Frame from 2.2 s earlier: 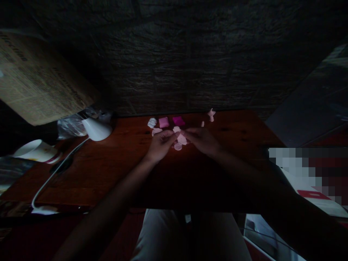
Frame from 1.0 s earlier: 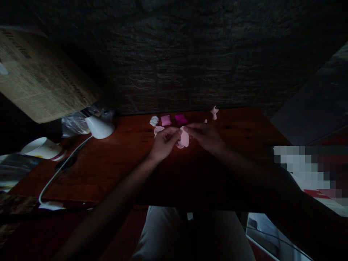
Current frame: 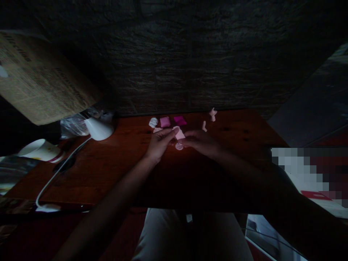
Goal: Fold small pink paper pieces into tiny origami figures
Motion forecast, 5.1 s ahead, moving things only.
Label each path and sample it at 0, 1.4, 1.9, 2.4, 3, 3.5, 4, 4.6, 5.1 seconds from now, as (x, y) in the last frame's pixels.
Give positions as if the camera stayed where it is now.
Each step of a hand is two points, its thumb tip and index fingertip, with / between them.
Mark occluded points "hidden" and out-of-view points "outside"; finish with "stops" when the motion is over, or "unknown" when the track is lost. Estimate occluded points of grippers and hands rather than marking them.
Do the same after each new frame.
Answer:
left hand: (180, 129)/(179, 135) (178, 130)/(176, 129) (180, 130)/(177, 128) (182, 133)/(180, 131) (182, 132)/(180, 134) (181, 131)/(180, 132) (182, 131)/(180, 133) (183, 132)/(180, 135) (183, 133)/(182, 136)
right hand: (178, 142)/(179, 144) (182, 131)/(184, 133) (183, 127)/(183, 132) (182, 129)/(182, 133) (183, 130)/(182, 128) (182, 133)/(181, 131) (182, 131)/(180, 129) (183, 127)/(182, 132) (182, 134)/(181, 134)

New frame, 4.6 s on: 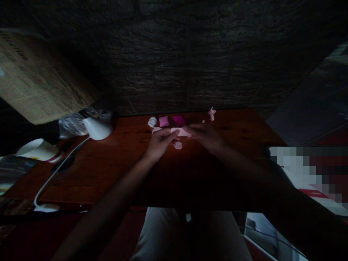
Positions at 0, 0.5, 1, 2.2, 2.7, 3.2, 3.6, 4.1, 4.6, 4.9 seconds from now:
right hand: (181, 127)/(181, 132) (180, 134)/(180, 134) (180, 135)/(180, 137) (181, 132)/(178, 132) (181, 136)/(179, 129) (181, 135)/(182, 130) (182, 131)/(183, 130) (183, 129)/(181, 132) stops

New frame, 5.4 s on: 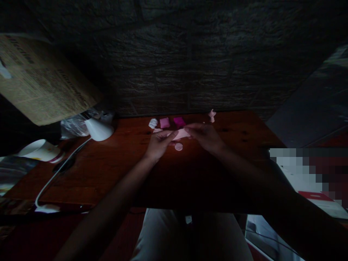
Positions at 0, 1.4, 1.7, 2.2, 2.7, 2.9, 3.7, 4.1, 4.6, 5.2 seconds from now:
right hand: (184, 130)/(182, 131) (183, 129)/(182, 130) (183, 131)/(181, 133) (185, 129)/(183, 132) (183, 133)/(180, 134) (183, 133)/(180, 134) (182, 137)/(180, 137) (182, 139)/(180, 130) (183, 134)/(182, 128) (180, 135)/(178, 136)

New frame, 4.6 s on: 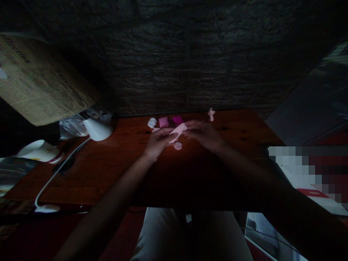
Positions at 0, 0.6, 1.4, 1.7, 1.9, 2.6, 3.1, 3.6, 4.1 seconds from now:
light pink paper strip: (178, 132) (177, 139) (177, 141) (178, 135) (178, 137) (179, 138) stops
left hand: (180, 136)/(177, 131) (179, 132)/(178, 132) (180, 134)/(177, 132) (181, 138)/(179, 136) (178, 137)/(174, 133) (173, 145)/(177, 141) (178, 145)/(181, 144) (175, 144)/(180, 142) (175, 142)/(180, 141)
right hand: (182, 133)/(181, 128) (179, 135)/(176, 136) (179, 134)/(178, 137) (180, 134)/(177, 128) (182, 135)/(179, 135) (184, 137)/(180, 137) (180, 138)/(178, 140) stops

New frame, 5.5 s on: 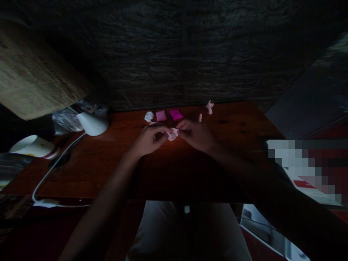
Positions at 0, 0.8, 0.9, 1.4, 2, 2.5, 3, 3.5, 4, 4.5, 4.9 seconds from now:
left hand: (167, 134)/(173, 135) (166, 134)/(172, 135) (165, 135)/(171, 136) (166, 134)/(171, 137) (168, 137)/(173, 137) (170, 137)/(173, 137) (163, 131)/(168, 129) (166, 135)/(170, 135) stops
right hand: (179, 132)/(175, 131) (178, 131)/(173, 132) (178, 132)/(172, 131) (177, 132)/(172, 131) (176, 134)/(173, 132) (175, 133)/(173, 134) (179, 130)/(173, 131) (178, 133)/(170, 135) stops

